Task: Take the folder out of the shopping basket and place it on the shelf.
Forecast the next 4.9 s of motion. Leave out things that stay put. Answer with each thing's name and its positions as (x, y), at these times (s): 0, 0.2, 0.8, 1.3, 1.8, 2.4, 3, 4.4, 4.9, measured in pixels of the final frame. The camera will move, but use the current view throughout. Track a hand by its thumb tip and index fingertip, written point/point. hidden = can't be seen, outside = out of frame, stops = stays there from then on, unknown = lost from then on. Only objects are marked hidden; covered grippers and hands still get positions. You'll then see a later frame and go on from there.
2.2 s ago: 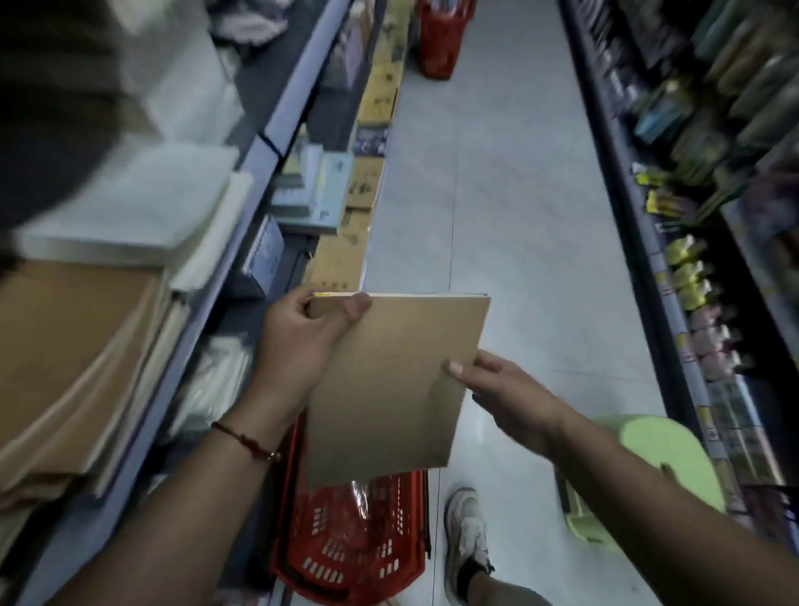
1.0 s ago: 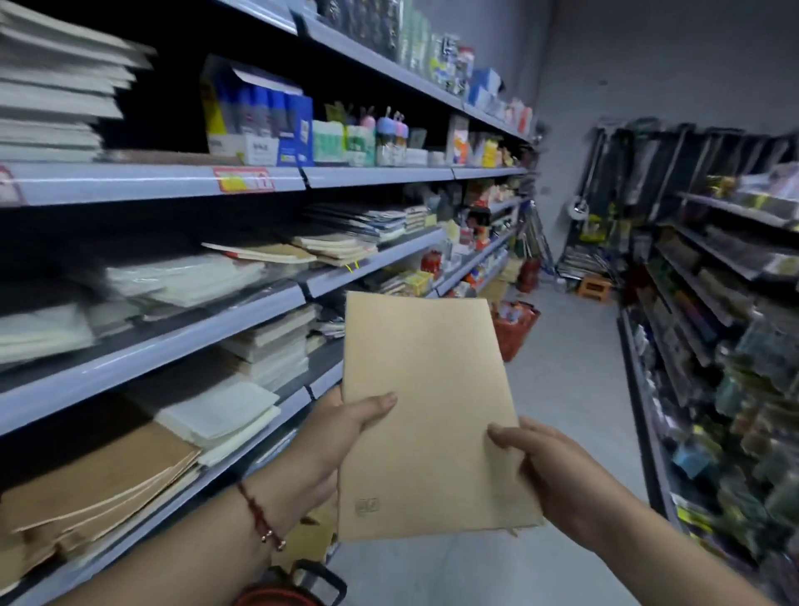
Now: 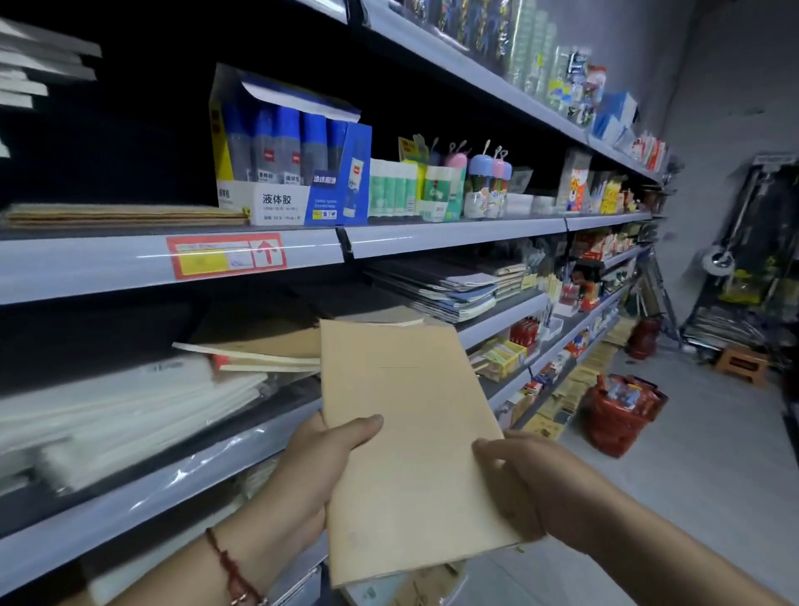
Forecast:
brown kraft notebook: (416, 437) (425, 400) (441, 341) (431, 325) (391, 307) (384, 310) stops
left hand: (381, 424)/(385, 412) (404, 386)/(407, 377) (446, 335)/(407, 324) (483, 364)/(469, 358) (418, 357)/(416, 339) (421, 398)/(394, 367) outside outside outside
right hand: (476, 445)/(469, 450) (477, 397)/(469, 404) (476, 332)/(471, 343) (480, 319)/(470, 313) (439, 327)/(418, 309) (438, 367)/(415, 358) outside outside outside

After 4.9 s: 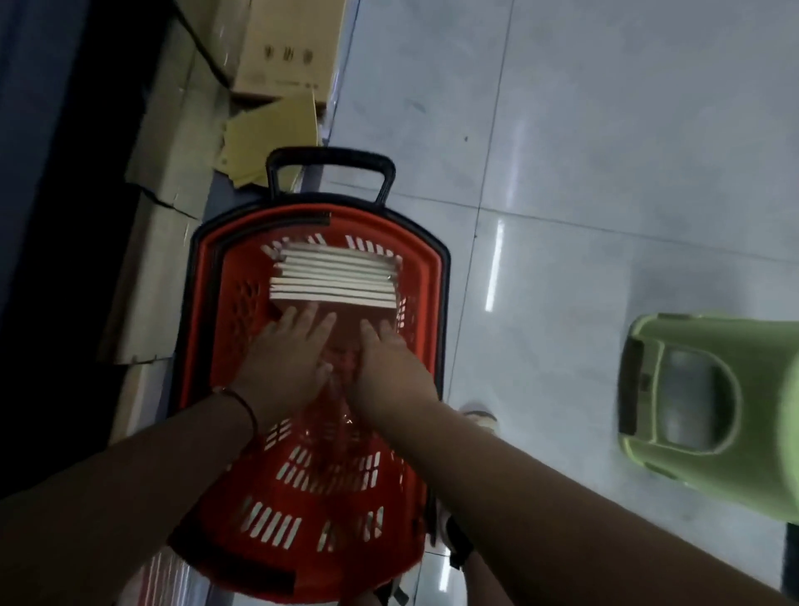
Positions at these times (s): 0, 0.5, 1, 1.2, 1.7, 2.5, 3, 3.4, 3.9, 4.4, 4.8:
brown kraft notebook: (337, 332) (337, 332) (333, 337) (328, 355) (304, 393) hidden hidden hidden hidden hidden hidden
left hand: (330, 365)/(330, 309) (299, 356)/(298, 313) (287, 341)/(284, 321) (286, 351)/(288, 339) (260, 346)/(266, 348) unknown
right hand: (345, 367)/(364, 310) (360, 343)/(369, 292) (364, 354)/(364, 296) (368, 348)/(357, 313) (359, 330)/(373, 309) unknown

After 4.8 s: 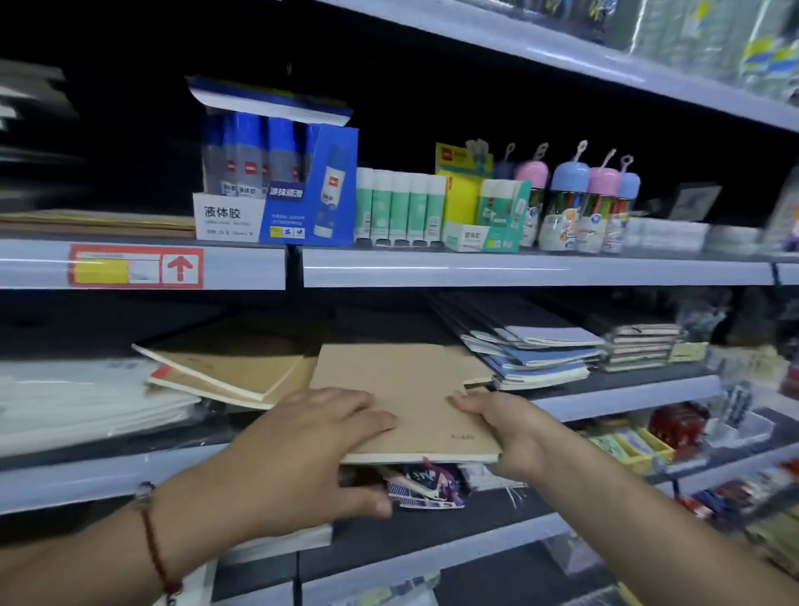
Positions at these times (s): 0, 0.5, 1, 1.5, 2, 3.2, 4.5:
brown kraft notebook: (393, 397) (386, 358) (390, 345) (397, 350) stops
left hand: (399, 503)/(401, 416) (386, 406)/(392, 369) (361, 411)/(369, 354) outside unknown
right hand: (448, 405)/(440, 406) (427, 398)/(401, 365) (404, 405)/(405, 359) outside outside outside outside

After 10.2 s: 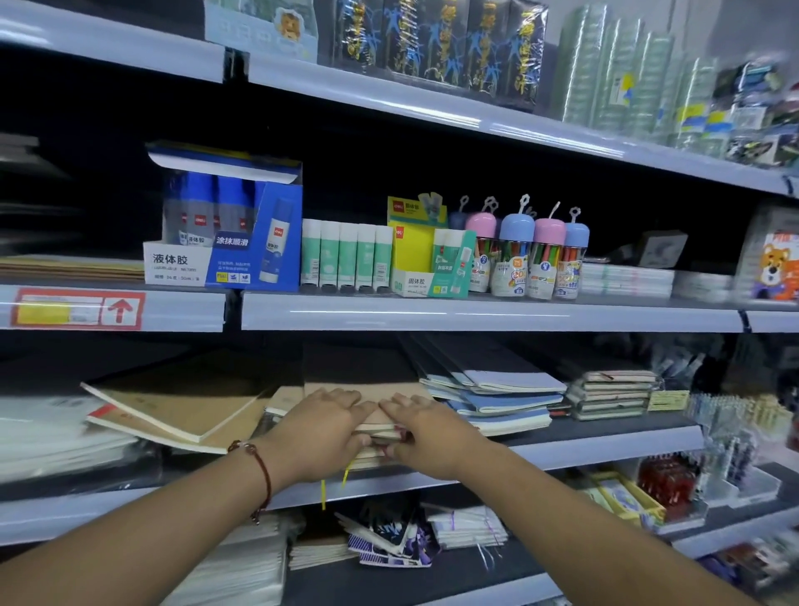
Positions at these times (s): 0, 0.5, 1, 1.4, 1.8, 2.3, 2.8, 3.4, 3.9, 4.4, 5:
brown kraft notebook: (362, 379) (348, 387) stops
left hand: (374, 435)/(377, 398) outside/(199, 599) outside unknown
right hand: (384, 445)/(380, 392) outside/(264, 569) outside outside outside outside outside outside outside outside outside

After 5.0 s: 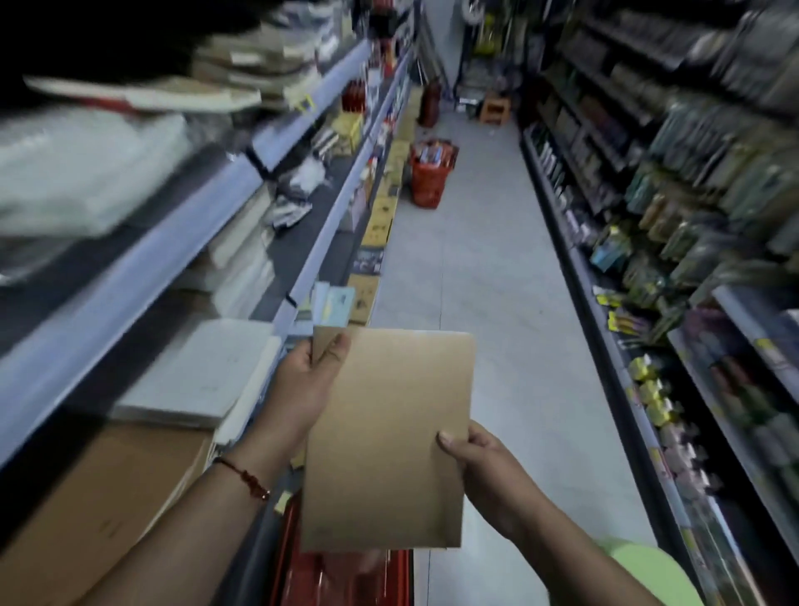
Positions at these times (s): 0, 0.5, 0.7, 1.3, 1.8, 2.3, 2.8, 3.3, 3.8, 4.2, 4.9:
brown kraft notebook: (390, 437) (498, 255) (539, 194) (414, 99) (341, 64) (316, 49) (291, 34) (241, 45) (239, 51) (239, 51) hidden
left hand: (346, 333)/(352, 341) (475, 269)/(469, 250) (524, 198)/(513, 183) (414, 75)/(405, 81) (344, 39)/(343, 45) (415, 44)/(377, 27) (363, 36)/(339, 37) (332, 20)/(263, 31) (329, 81)/(278, 43) (387, 288)/(325, 317) (415, 582)/outside
right hand: (437, 437)/(425, 425) (571, 237)/(546, 238) (628, 179)/(598, 169) (494, 96)/(475, 83) (402, 41)/(386, 40) (360, 52)/(350, 57) (367, 57)/(338, 42) (299, 53)/(262, 33) (336, 57)/(292, 46) (378, 272)/(341, 278) (388, 447)/(349, 448)

